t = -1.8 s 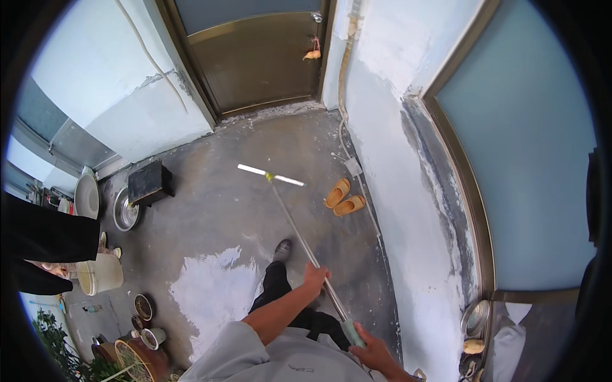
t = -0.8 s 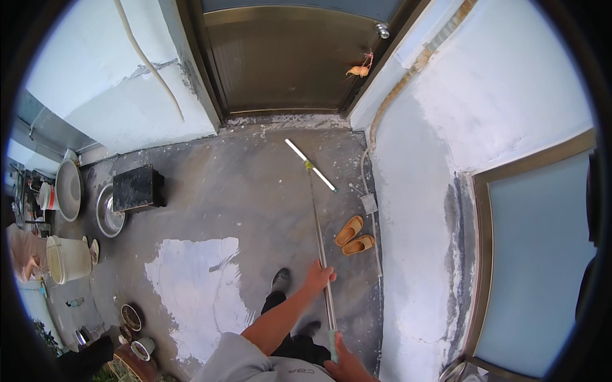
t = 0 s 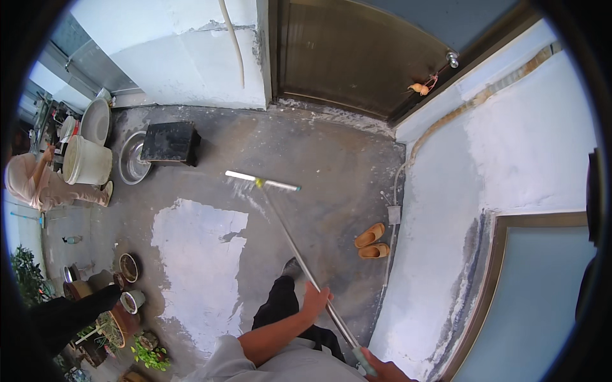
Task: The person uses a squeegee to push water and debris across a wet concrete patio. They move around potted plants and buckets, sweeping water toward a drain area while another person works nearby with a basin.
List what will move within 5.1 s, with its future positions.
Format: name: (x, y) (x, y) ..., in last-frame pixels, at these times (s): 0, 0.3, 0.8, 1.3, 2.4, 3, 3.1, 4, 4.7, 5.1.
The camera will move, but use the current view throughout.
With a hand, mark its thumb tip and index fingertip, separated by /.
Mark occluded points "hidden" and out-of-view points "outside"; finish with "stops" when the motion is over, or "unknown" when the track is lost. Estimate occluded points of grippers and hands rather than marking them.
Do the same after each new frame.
long-handled floor squeegee: (296, 253) (291, 233) (275, 214) (291, 253) (291, 331) (308, 327) (298, 340) (268, 360) outside outside
left hand: (328, 288)/(321, 285) (323, 261)/(317, 259) (294, 233)/(287, 233) (325, 286)/(326, 290) (302, 339)/(302, 341) (303, 330)/(300, 331) (292, 347)/(289, 349) (247, 366)/(244, 358) outside outside
right hand: (363, 376)/(365, 350) (369, 353)/(368, 322) (322, 321)/(321, 289) (380, 377)/(379, 355) outside outside outside outside outside outside

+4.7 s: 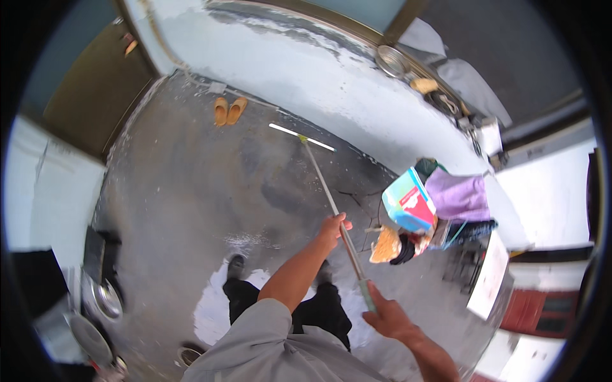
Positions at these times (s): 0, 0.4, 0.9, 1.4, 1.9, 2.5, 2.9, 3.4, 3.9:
long-handled floor squeegee: (332, 203) (353, 251) (341, 331) (344, 372) (403, 307) (397, 377) outside outside (368, 360)
left hand: (343, 213)/(344, 217) (365, 256)/(364, 259) (363, 317)/(360, 317) (354, 344)/(355, 346) (418, 277)/(418, 278) (379, 344)/(382, 346) outside outside (339, 315)/(345, 317)
right hand: (365, 318)/(374, 282) (425, 340)/(420, 307) (436, 381)/(425, 357) outside/(425, 372) (494, 324)/(492, 319) outside outside outside outside

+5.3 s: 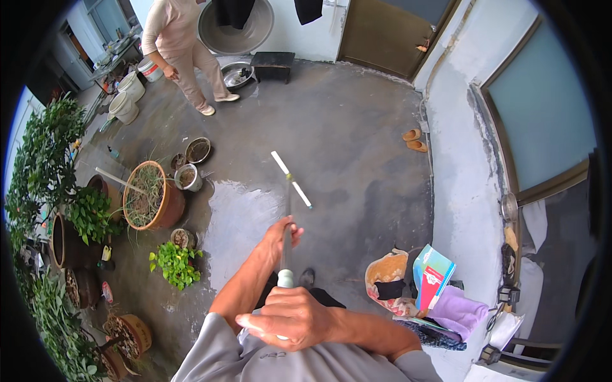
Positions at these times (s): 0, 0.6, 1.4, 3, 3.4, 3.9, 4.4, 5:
long-handled floor squeegee: (288, 218) (293, 154) (189, 165) (219, 102) (179, 122) (236, 65) (288, 61) (213, 94)
left hand: (290, 216)/(291, 223) (306, 175)/(304, 178) (194, 200)/(194, 203) (237, 127)/(238, 130) (182, 157)/(186, 159) (245, 95)/(246, 97) (300, 79)/(301, 79) (223, 122)/(225, 124)
right hand: (256, 327)/(242, 316) (230, 198)/(221, 186) (101, 223)/(98, 216) (167, 114)/(162, 108) (103, 147)/(105, 142) (188, 62)/(182, 56) (264, 60)/(259, 54) (180, 111)/(170, 109)

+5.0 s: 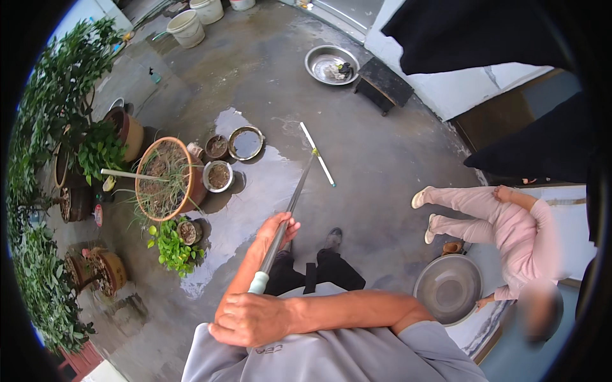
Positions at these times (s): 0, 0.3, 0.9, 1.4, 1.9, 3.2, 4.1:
long-handled floor squeegee: (294, 202) (226, 240) (303, 162) (312, 112) (214, 101) (236, 71) (226, 37)
left hand: (289, 212)/(289, 217) (232, 245)/(234, 249) (314, 169)/(313, 175) (318, 136)/(317, 139) (217, 130)/(217, 134) (237, 101)/(237, 104) (229, 67)/(229, 69)
right hand: (232, 334)/(217, 323) (170, 366)/(155, 356) (211, 269)/(199, 257) (231, 163)/(219, 146) (122, 182)/(114, 170) (173, 133)/(165, 127) (207, 68)/(202, 61)

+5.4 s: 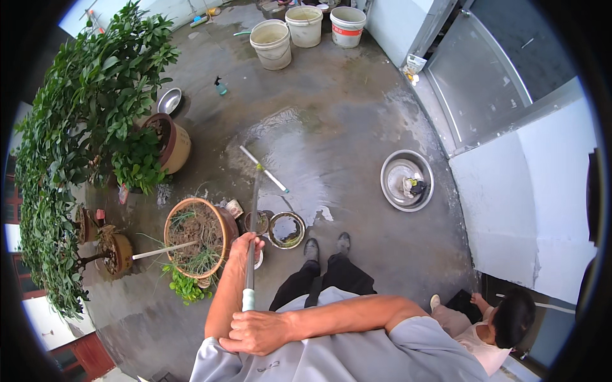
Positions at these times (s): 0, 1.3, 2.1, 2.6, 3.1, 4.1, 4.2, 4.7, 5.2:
long-handled floor squeegee: (253, 222) (403, 103) (402, 73) (393, 67) (355, 73) (334, 81) (325, 94) (341, 105) (392, 78)
left hand: (254, 230)/(255, 235) (402, 120)/(399, 120) (396, 71)/(389, 86) (396, 75)/(393, 80) (395, 90)/(382, 100) (357, 110)/(354, 116) (355, 134)/(350, 139) (374, 163)/(366, 165) (397, 101)/(394, 106)
right hand: (241, 343)/(229, 336) (408, 122)/(407, 132) (398, 84)/(407, 90) (382, 89)/(390, 90) (346, 109)/(352, 107) (332, 113)/(335, 106) (324, 131)/(328, 120) (337, 148)/(344, 135) (384, 105)/(390, 100)

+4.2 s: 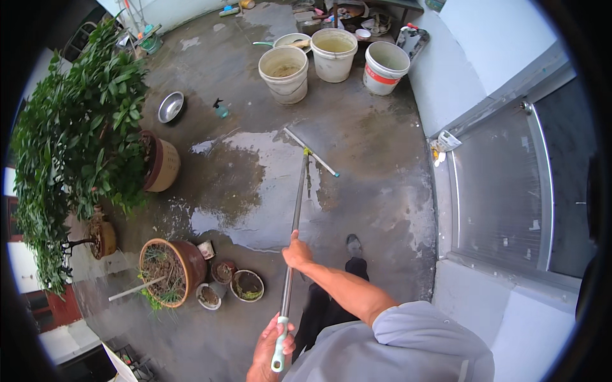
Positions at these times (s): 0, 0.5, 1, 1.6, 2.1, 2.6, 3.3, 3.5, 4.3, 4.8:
long-handled floor squeegee: (296, 218) (305, 247) (393, 212) (360, 235) (290, 263) (218, 274) (241, 188) (233, 171) (215, 202) (215, 153)
left hand: (281, 326)/(283, 315) (278, 366)/(280, 352) (359, 291)/(359, 282) (311, 342)/(314, 326) (247, 366)/(249, 352) outside/(210, 364) (234, 285)/(238, 273) (229, 264)/(232, 253) (227, 289)/(232, 281) (228, 211)/(232, 207)
right hand: (287, 251)/(299, 231) (288, 282)/(306, 262) (372, 231)/(385, 220) (332, 259)/(352, 245) (271, 288)/(292, 271) (221, 295)/(235, 274) (249, 225)/(261, 204) (241, 207)/(254, 188) (232, 239)/(238, 218) (228, 176)/(233, 161)

